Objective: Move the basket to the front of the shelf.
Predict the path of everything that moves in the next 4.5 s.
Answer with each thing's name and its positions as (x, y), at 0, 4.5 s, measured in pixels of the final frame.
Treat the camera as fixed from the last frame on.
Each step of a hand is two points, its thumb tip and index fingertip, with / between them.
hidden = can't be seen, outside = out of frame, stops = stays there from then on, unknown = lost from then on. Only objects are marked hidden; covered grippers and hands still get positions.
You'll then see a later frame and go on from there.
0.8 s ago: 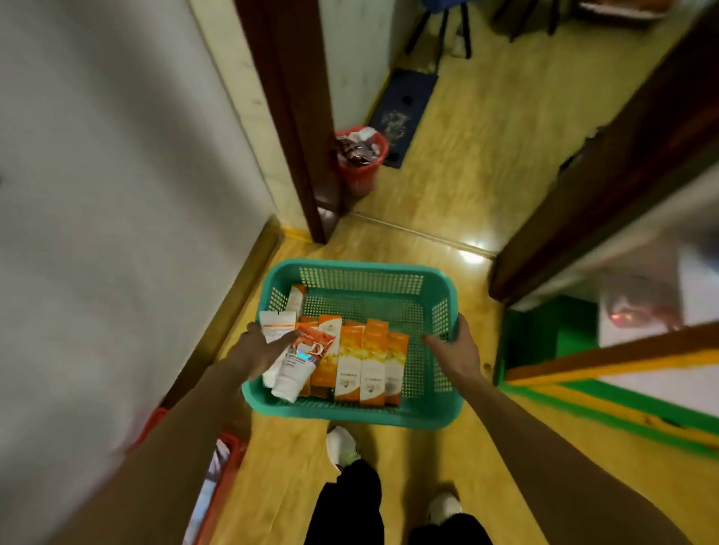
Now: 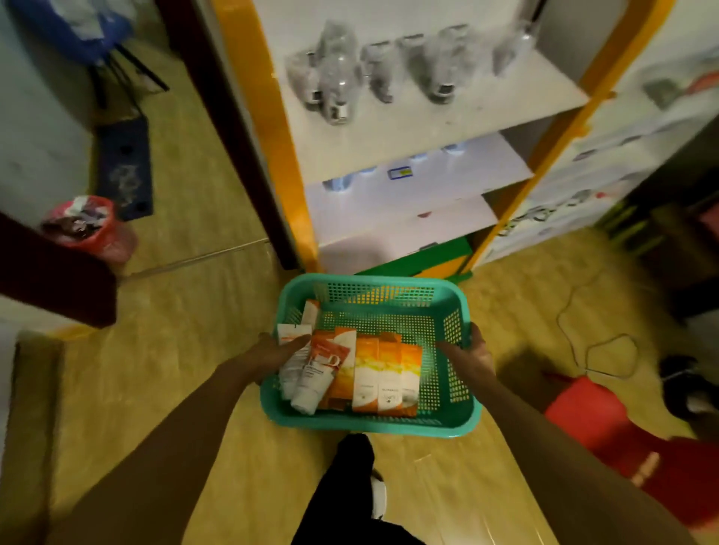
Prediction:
green plastic basket: (371, 354) (562, 266)
left hand: (312, 334)/(280, 341) (547, 263)/(531, 265)
right hand: (437, 340)/(455, 329) (585, 258)/(587, 259)

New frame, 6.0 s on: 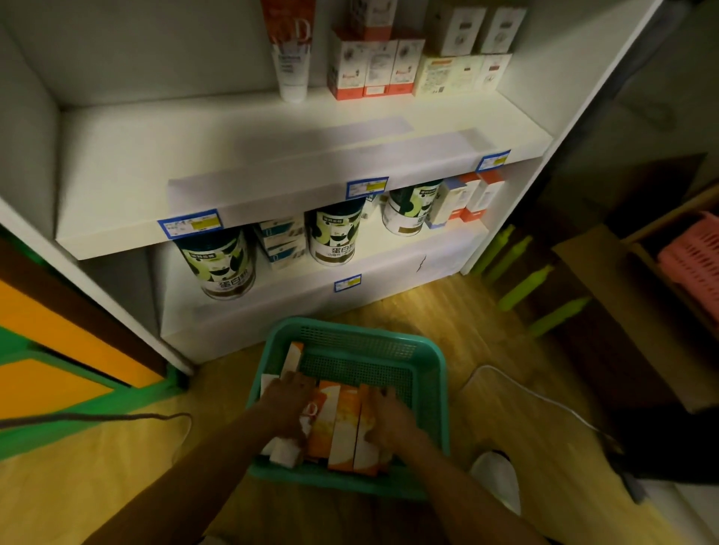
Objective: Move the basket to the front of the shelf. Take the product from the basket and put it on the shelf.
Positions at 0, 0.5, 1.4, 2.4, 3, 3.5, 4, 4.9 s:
red and white tube: (297, 429) (299, 433) hidden hidden outside outside outside outside
orange and white box: (367, 432) (372, 438) (535, 451) outside outside outside stops
left hand: (306, 442)/(311, 377) (319, 403)/(322, 382) (288, 234)/(277, 182) unknown
right hand: (370, 435)/(368, 389) (372, 411)/(372, 382) (449, 264)/(453, 213) outside outside outside outside outside

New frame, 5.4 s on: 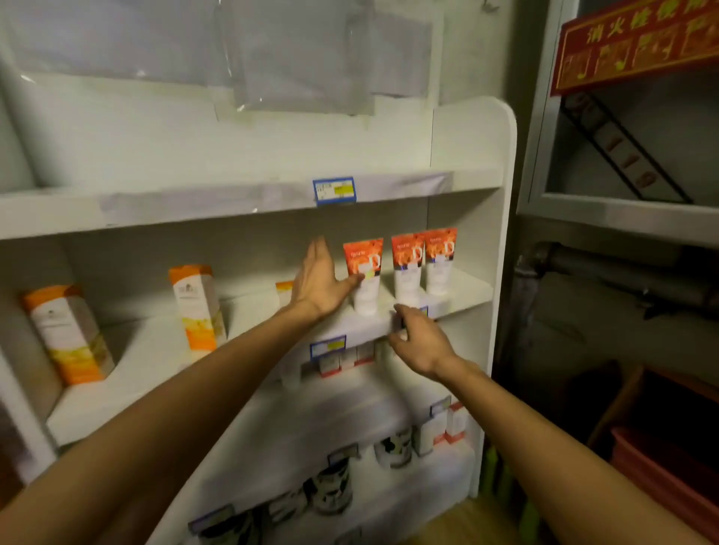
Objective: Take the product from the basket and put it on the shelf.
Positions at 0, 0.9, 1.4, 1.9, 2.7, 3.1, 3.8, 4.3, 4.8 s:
white tube with orange stripe: outside outside outside outside (181, 468) (130, 363) (130, 325) (282, 300) (336, 281)
orange and white box: outside outside outside outside (278, 419) (230, 337) (211, 309) (203, 298) (203, 298)
left hand: (362, 273)/(318, 235) outside outside outside (200, 446)/(190, 427) (147, 331)/(138, 313) (146, 295)/(135, 283) (292, 279)/(281, 268) (347, 261)/(333, 240)
right hand: (391, 335)/(397, 311) outside outside outside (269, 406)/(289, 372) (209, 317)/(237, 277) (212, 313)/(221, 274) (335, 346)/(338, 312) (357, 347)/(354, 316)

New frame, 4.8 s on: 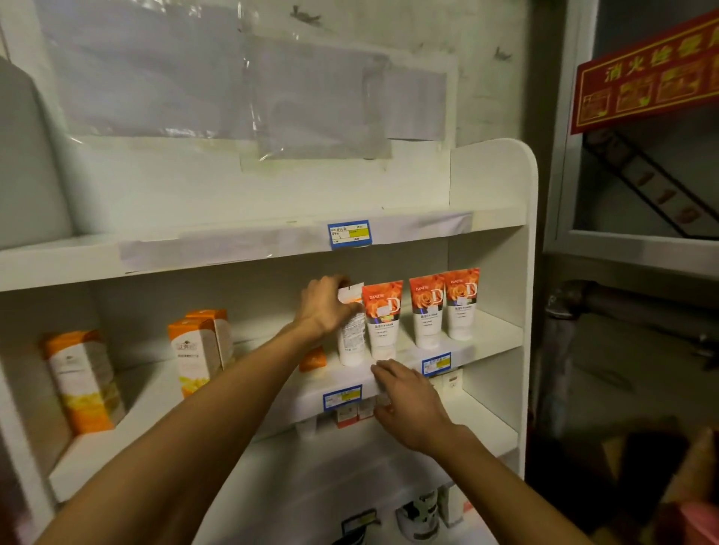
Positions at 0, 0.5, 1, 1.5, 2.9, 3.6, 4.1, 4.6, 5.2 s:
orange and white box: outside outside outside outside outside (243, 374) (251, 358) (247, 343) (247, 343)
orange and white box: outside outside outside outside outside (268, 360) (273, 342) (279, 345) (279, 345)
left hand: (363, 304)/(350, 282) (343, 383)/(342, 346) outside outside outside (230, 365)/(226, 328) (241, 342)/(237, 300) (257, 422)/(250, 354) outside
right hand: (373, 399)/(370, 364) (356, 449)/(364, 398) outside outside outside (257, 342)/(275, 309) (270, 354)/(287, 294) (274, 420)/(301, 361) outside

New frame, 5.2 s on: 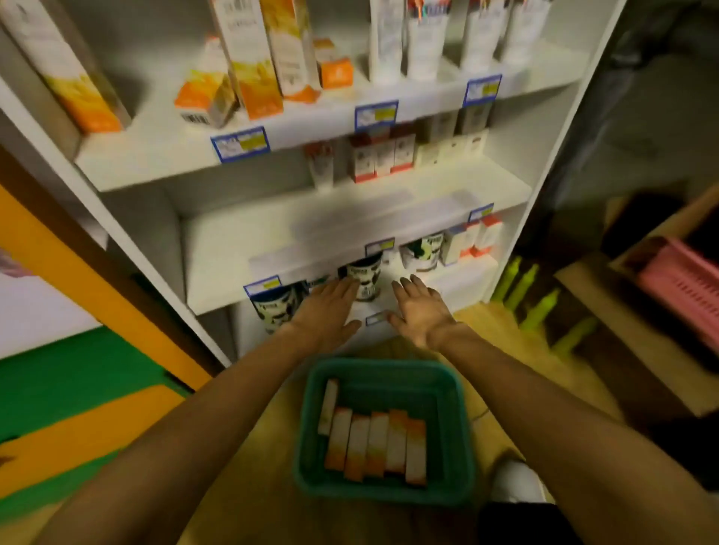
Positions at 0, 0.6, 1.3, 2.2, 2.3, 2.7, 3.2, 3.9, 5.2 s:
orange and white box: (357, 447) (357, 447) (352, 457) (306, 199) (290, 145) (233, 17) (216, 39) (198, 16) hidden
orange and white box: (397, 440) (397, 440) (394, 460) (383, 188) (374, 142) (304, 14) (280, 19) (277, 1) hidden
left hand: (362, 318)/(355, 275) (374, 422)/(367, 403) (361, 452)/(361, 428) (315, 193)/(317, 137) (297, 142)/(294, 78) outside (214, 3)/outside (296, 152)/(298, 76) (379, 427)/(375, 410)
right hand: (388, 310)/(397, 278) (393, 408)/(402, 387) (399, 442)/(397, 428) (386, 170)/(383, 138) (374, 117)/(376, 79) outside outside (324, 145)/(352, 88) (406, 436)/(411, 423)

